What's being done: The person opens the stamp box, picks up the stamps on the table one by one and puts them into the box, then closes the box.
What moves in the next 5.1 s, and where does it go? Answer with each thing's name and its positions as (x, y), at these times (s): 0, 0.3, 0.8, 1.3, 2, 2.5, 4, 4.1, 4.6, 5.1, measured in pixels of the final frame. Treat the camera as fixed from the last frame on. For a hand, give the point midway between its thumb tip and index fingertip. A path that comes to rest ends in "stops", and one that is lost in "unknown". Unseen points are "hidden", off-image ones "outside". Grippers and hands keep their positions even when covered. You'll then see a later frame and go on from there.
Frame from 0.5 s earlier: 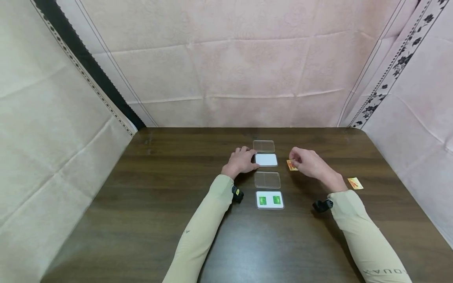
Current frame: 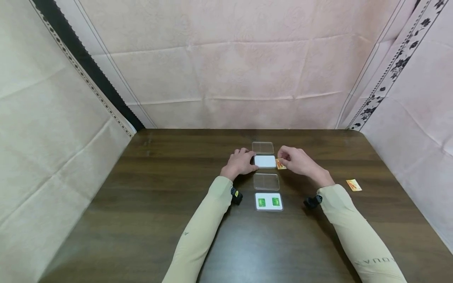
orange stamp: (281, 164) (275, 162) (266, 161) (262, 162) (259, 162) stops
right hand: (278, 160) (273, 159) (265, 157) (262, 158) (260, 158) (259, 158) (261, 156) (262, 157) (264, 159) (271, 161)

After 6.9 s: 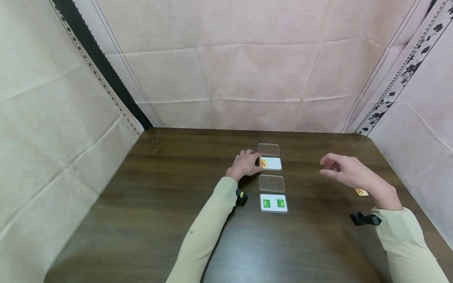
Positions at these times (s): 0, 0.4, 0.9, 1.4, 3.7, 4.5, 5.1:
orange stamp: (361, 192) (361, 192) (361, 192) (361, 192) hidden hidden (350, 187)
right hand: (319, 169) (328, 170) (335, 172) (340, 175) unknown

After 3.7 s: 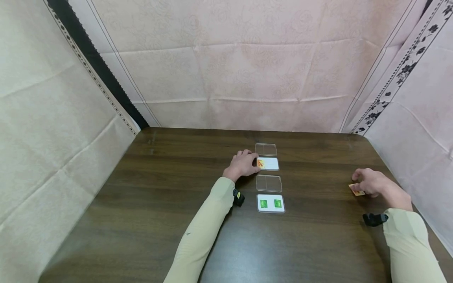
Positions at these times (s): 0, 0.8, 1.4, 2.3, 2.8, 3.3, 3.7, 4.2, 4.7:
orange stamp: hidden hidden (347, 187) (336, 186) (329, 185) (321, 180) (311, 174) (301, 169) (293, 167)

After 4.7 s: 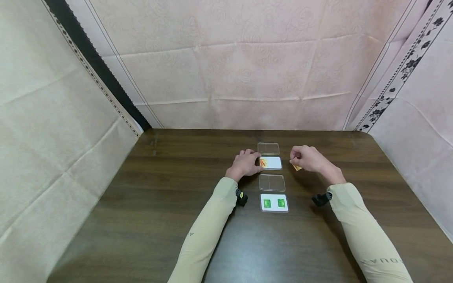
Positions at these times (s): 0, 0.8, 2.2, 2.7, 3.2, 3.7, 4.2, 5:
orange stamp: (296, 166) (285, 163) (274, 162) stops
right hand: (290, 161) (280, 158) (272, 158) (273, 160) (272, 160) (276, 157) (276, 156) (275, 151)

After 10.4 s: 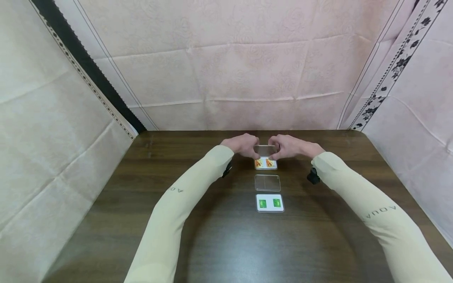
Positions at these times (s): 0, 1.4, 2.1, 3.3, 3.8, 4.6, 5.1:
clear plastic box lid: (265, 152) (266, 160) stops
left hand: (257, 152) (257, 162) (257, 163) (258, 163) (258, 163) (258, 159) (258, 164)
right hand: (268, 152) (269, 161) (268, 162) (268, 163) (268, 163) (271, 161) (272, 166)

